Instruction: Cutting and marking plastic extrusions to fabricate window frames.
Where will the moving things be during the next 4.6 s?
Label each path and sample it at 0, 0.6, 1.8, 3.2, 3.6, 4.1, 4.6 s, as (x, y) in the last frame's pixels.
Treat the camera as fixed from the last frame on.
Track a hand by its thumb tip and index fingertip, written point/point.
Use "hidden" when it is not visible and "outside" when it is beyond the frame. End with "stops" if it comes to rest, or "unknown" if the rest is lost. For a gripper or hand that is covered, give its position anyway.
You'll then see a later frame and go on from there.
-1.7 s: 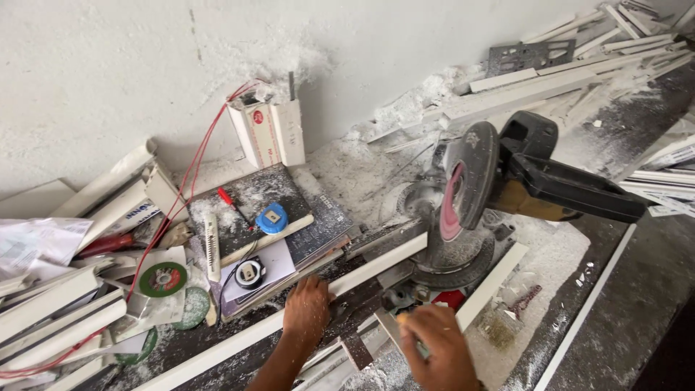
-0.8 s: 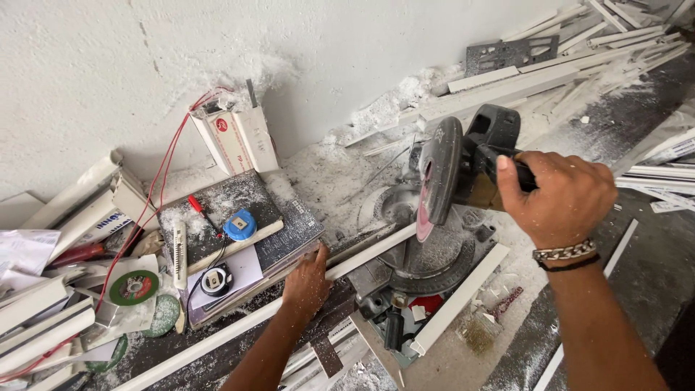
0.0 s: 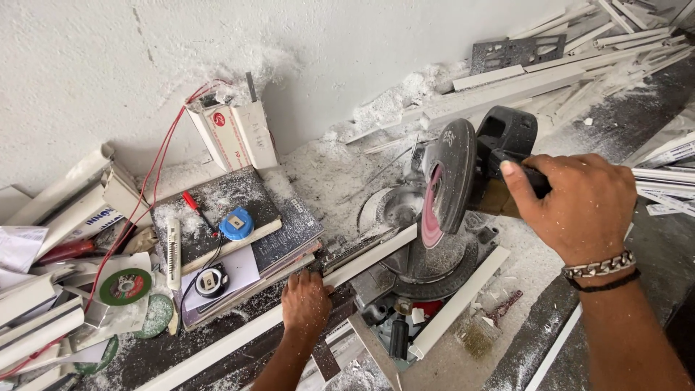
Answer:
long white plastic glazing bead: (264, 323) (258, 321) (245, 327) (236, 332) stops
miter saw head with black handle and pink disc: (484, 177) (474, 177) (464, 194) (456, 197) stops
left hand: (331, 288)/(312, 277) (329, 284)/(315, 280) (338, 278)/(318, 280) stops
right hand: (506, 167)/(531, 166) (495, 181)/(513, 162) (481, 218)/(501, 196) (477, 226)/(495, 204) (479, 228)/(500, 205) (477, 229)/(496, 206) (477, 234)/(497, 212)

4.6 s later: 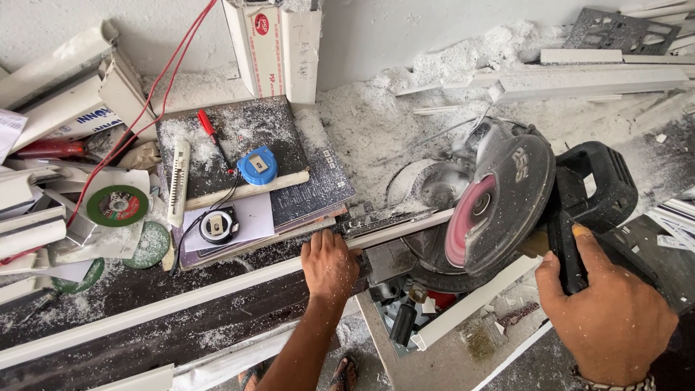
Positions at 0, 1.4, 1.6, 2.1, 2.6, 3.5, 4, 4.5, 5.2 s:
long white plastic glazing bead: (233, 285) (232, 285) (231, 285) (231, 286) (225, 284) outside (237, 324) (367, 353) (433, 358)
miter saw head with black handle and pink disc: (540, 206) (528, 213) (528, 215) (522, 220) (551, 222) (694, 228) (617, 218) (623, 216) (596, 206)
left hand: (356, 251)/(334, 245) (356, 248)/(335, 248) (355, 247)/(334, 248) (354, 248)/(334, 246) (358, 251)/(334, 240) outside/(361, 358) outside/(91, 380) outside/(352, 365) outside/(424, 371)
right hand: (554, 259)/(588, 239) (528, 273)/(560, 249) (527, 276)/(558, 254) (514, 281)/(547, 259) (536, 267)/(566, 240) outside (627, 211)/(640, 190) (618, 220)/(626, 188) (606, 215)/(621, 188)

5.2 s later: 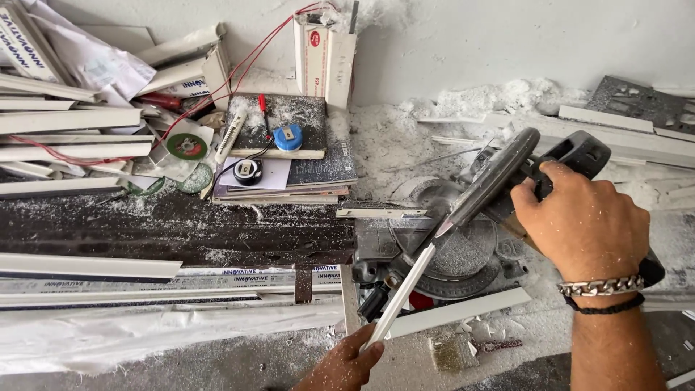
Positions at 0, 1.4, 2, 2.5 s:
left hand: (380, 341)/(378, 337) (384, 330)/(374, 324) (391, 331)/(384, 326) (400, 330)/(393, 325)

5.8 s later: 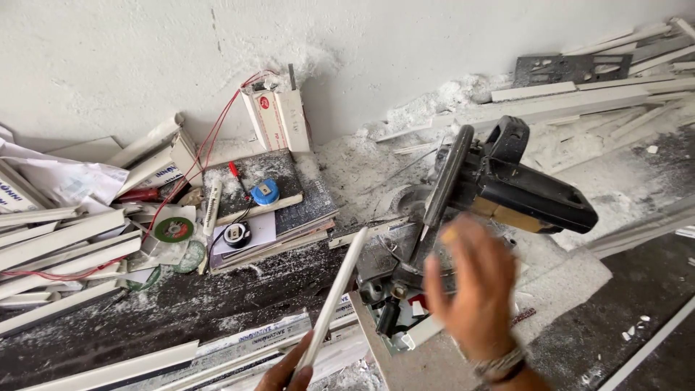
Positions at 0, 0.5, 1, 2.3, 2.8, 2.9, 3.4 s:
long white plastic glazing bead: (324, 320) (364, 314) (363, 304) (368, 304) (373, 303) (376, 300) (382, 293)
miter saw head with black handle and pink disc: (491, 182) (477, 172) (471, 168) (468, 169) stops
left hand: (309, 365)/(310, 334) (356, 341)/(362, 321) (351, 327)/(362, 314) (356, 327)/(365, 312) (361, 325)/(369, 312) stops
right hand: (432, 253)/(442, 235) (471, 160)/(502, 174) (484, 158)/(509, 154) (483, 160)/(504, 153) (481, 152)/(502, 160) (482, 152)/(505, 164) (473, 155)/(494, 158)

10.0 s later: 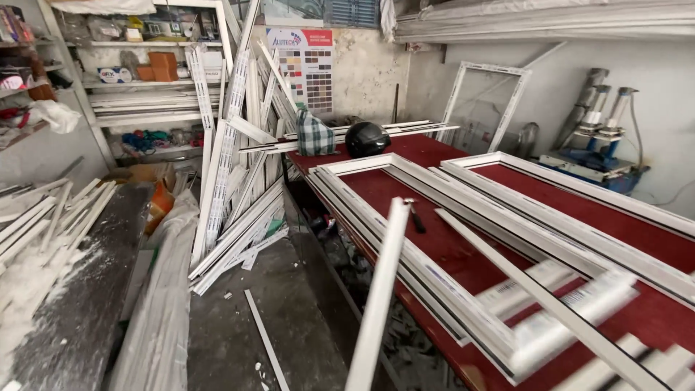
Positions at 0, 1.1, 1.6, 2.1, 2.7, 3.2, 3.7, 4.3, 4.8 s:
long white plastic glazing bead: hidden (429, 197) (400, 188) (401, 189) (402, 189) (404, 187) (412, 150) stops
long white plastic glazing bead: (554, 304) (554, 304) (554, 304) (554, 304) (554, 304) (554, 304) (552, 318) (442, 258) (434, 257)
black and red marker pen: hidden hidden (442, 224) (436, 229) (438, 229) (456, 233) (527, 282) (487, 263) (466, 237)

